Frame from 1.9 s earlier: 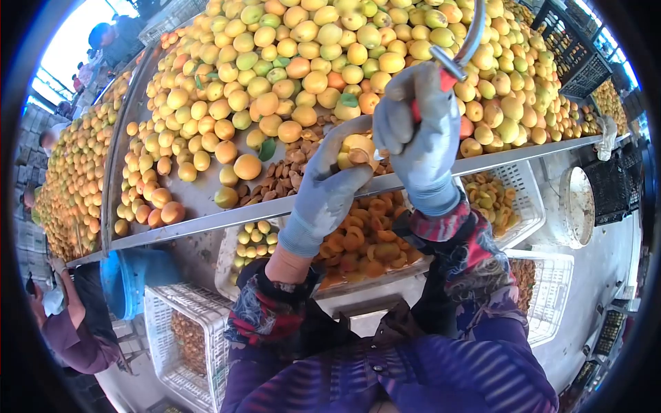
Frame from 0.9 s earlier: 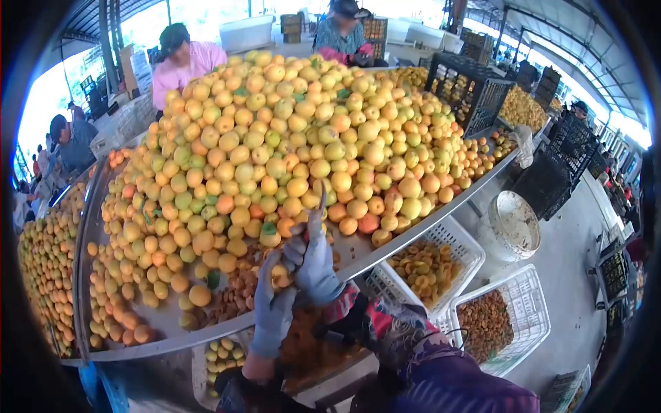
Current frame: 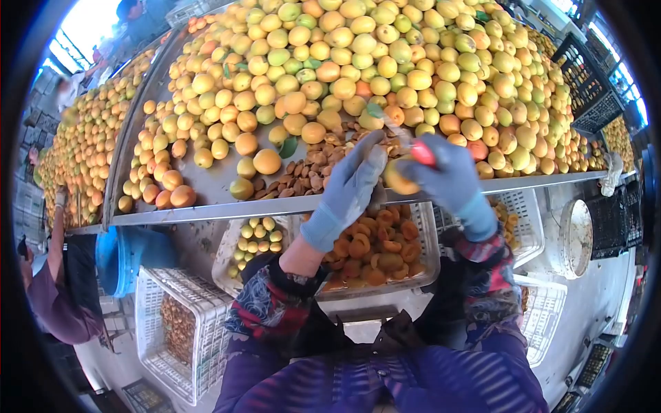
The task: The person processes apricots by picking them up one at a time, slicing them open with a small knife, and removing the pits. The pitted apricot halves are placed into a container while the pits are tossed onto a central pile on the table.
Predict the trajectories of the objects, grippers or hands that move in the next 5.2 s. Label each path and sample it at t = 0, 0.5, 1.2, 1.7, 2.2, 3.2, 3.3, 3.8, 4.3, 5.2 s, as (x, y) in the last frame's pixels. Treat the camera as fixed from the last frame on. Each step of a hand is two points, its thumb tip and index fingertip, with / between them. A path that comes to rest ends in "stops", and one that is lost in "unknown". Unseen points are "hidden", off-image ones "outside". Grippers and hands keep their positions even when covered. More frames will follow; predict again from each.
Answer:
red-handled curved knife: (412, 146) (547, 205) (376, 153) (384, 146) (377, 145) (374, 152) (373, 153) (372, 154) (370, 155) (373, 162)
yellow apricot: (313, 132) (315, 132) (341, 127) (356, 136) (351, 139) (349, 127) (349, 128) (351, 129) (347, 129) (350, 139)
left hand: (372, 145)/(388, 153) (314, 141)/(312, 117) (326, 130)/(343, 104) (344, 141)/(360, 115) (346, 133)/(357, 123) (329, 125)/(355, 109) (331, 127)/(355, 109) (339, 130)/(354, 110) (345, 139)/(344, 104) (372, 157)/(351, 112)
right hand: (401, 168)/(418, 159) (537, 209)/(539, 212) (394, 164)/(365, 180) (392, 157)/(376, 172) (382, 158)/(366, 172) (377, 168)/(377, 183) (376, 168)/(377, 181) (369, 164)/(366, 173) (371, 168)/(367, 179) (381, 179)/(371, 192)

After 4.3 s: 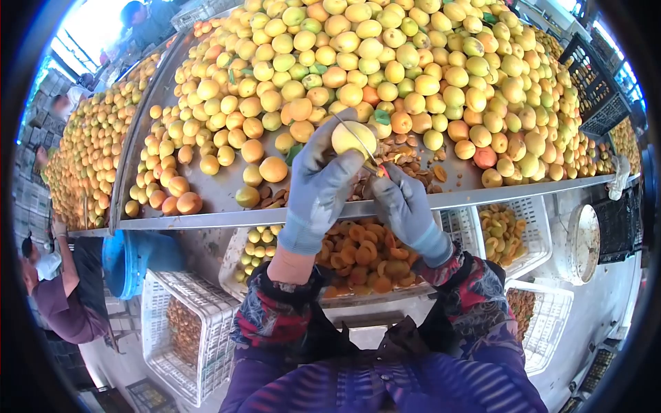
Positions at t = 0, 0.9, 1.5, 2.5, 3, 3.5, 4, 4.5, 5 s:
red-handled curved knife: (377, 166) (380, 173) (378, 173) (374, 173) (419, 140) (408, 146) (417, 142) (415, 146) (422, 164)
yellow apricot: (353, 140) (356, 151) (358, 148) (352, 148) (357, 147) (385, 168) (394, 172) (394, 174) (393, 189)
left hand: (350, 151)/(350, 114) (378, 170)/(357, 122) (360, 162)/(351, 122) (356, 154)/(349, 120) (348, 145)/(354, 120) (379, 162)/(382, 136) (392, 174)/(385, 137) (386, 166)/(388, 133) (380, 167)/(397, 157)
right hand: (378, 179)/(374, 190) (387, 191)/(378, 204) (381, 189)/(369, 195) (381, 189)/(372, 199) (431, 153)/(390, 162) (388, 167)/(381, 152) (404, 161)/(389, 163) (398, 165)/(385, 163) (400, 178)/(389, 160)

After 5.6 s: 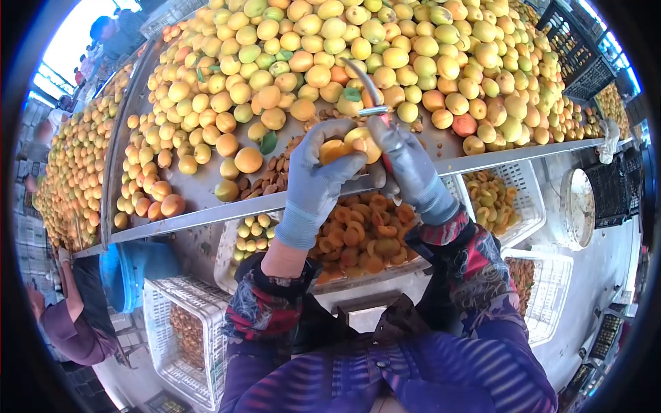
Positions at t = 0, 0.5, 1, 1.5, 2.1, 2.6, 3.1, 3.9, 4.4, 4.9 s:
red-handled curved knife: (379, 112) (401, 102) (466, 86) (453, 76) (440, 82) (341, 125) (370, 116) (413, 106) (407, 106) (394, 108)
yellow apricot: (351, 148) (351, 145) (372, 162) (371, 162) (361, 154) (328, 162) (511, 179) hidden hidden hidden
left hand: (359, 152)/(352, 123) (361, 157)/(352, 125) (386, 169)/(378, 131) (388, 171)/(381, 136) (349, 141)/(352, 132) (321, 132)/(337, 126) (508, 191)/(517, 146) (269, 137)/(260, 125) (205, 159)/(198, 151) (152, 154)/(152, 148)
right hand: (381, 124)/(361, 159) (395, 109)/(372, 119) (448, 89)/(407, 98) (456, 80)/(412, 96) (435, 84)/(403, 94) (349, 153)/(367, 138) (403, 127)/(397, 114) (400, 122)/(393, 123) (398, 121)/(388, 123) (385, 123)/(378, 127)

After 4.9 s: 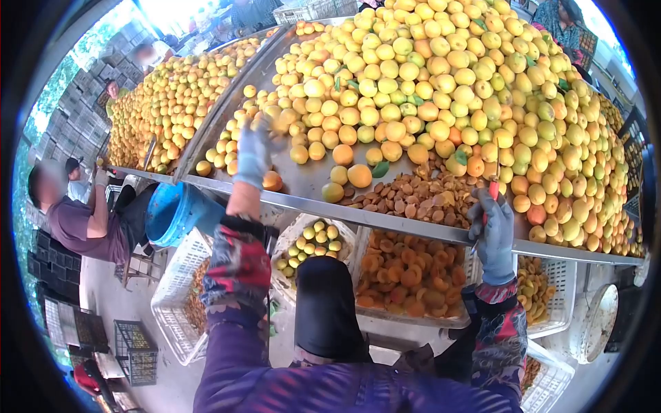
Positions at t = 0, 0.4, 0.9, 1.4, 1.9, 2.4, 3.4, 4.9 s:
small greenish-yellow apricot: (375, 156) (375, 156) (373, 145) (370, 140) (277, 247) hidden hidden hidden
green leaf: (380, 169) (380, 169) (380, 169) (380, 169) (380, 169) (380, 169) (343, 161) (319, 176)
orange-yellow apricot: (343, 155) (343, 155) (343, 155) (343, 155) (343, 155) (343, 155) (343, 155) (428, 139)
left hand: (276, 129)/(275, 124) (362, 158)/(362, 145) (374, 149)/(375, 138) (350, 132)/(368, 132) (268, 245)/(275, 233) (299, 194)/(299, 184) (342, 163)/(345, 157) (402, 130)/(424, 126)

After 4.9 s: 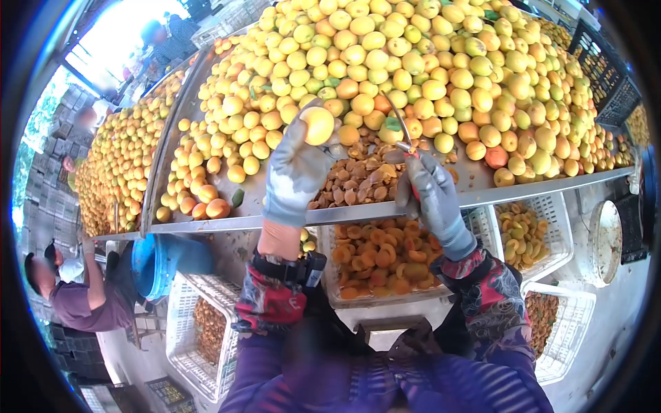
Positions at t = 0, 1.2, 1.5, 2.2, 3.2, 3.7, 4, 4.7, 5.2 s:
red-handled curved knife: (410, 151) (398, 168) (394, 170) (390, 178) stops
orange-yellow apricot: (316, 126) (352, 148) (351, 147) (354, 155) (362, 151) (361, 156) (365, 152) (363, 151) (358, 150)
left hand: (294, 125)/(322, 111) (319, 145)/(364, 130) (311, 144)/(367, 135) (322, 142)/(372, 137) (355, 156)/(365, 130) (372, 169)/(363, 137) (358, 162)/(368, 132) (374, 163)/(363, 130) (357, 155)/(352, 125)
right hand: (413, 163)/(400, 170) (403, 180)/(397, 195) (400, 181)/(397, 197) (394, 187)/(384, 198) (390, 189)/(384, 192) (391, 187)/(386, 197) (393, 182)/(388, 193) (391, 185)/(392, 193) (387, 189)/(393, 193)

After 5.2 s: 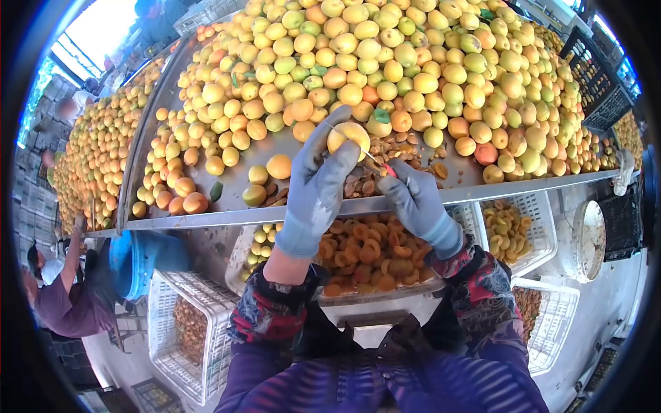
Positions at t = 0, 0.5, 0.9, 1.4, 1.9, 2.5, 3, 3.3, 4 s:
red-handled curved knife: (383, 167) (414, 137) (417, 150) (437, 158) (503, 122) (478, 121) (476, 130) (486, 120) (504, 127)
orange-yellow apricot: (348, 141) (394, 161) (392, 174) (372, 157) (412, 185) (410, 183) (408, 181) (399, 189) hidden
left hand: (353, 146)/(346, 114) (397, 171)/(391, 123) (379, 159)/(395, 152) (364, 158)/(382, 134) (419, 202)/(426, 164) (416, 202)/(414, 155) (410, 186)/(412, 161) (396, 171)/(408, 163) (406, 136)/(406, 113)
right hand: (382, 184)/(386, 188) (403, 163)/(394, 144) (397, 172)/(392, 149) (443, 169)/(422, 172) (492, 124)/(460, 128) (476, 124)/(446, 132) (477, 126)/(447, 131) (480, 123)/(459, 130) (494, 132)/(476, 140)

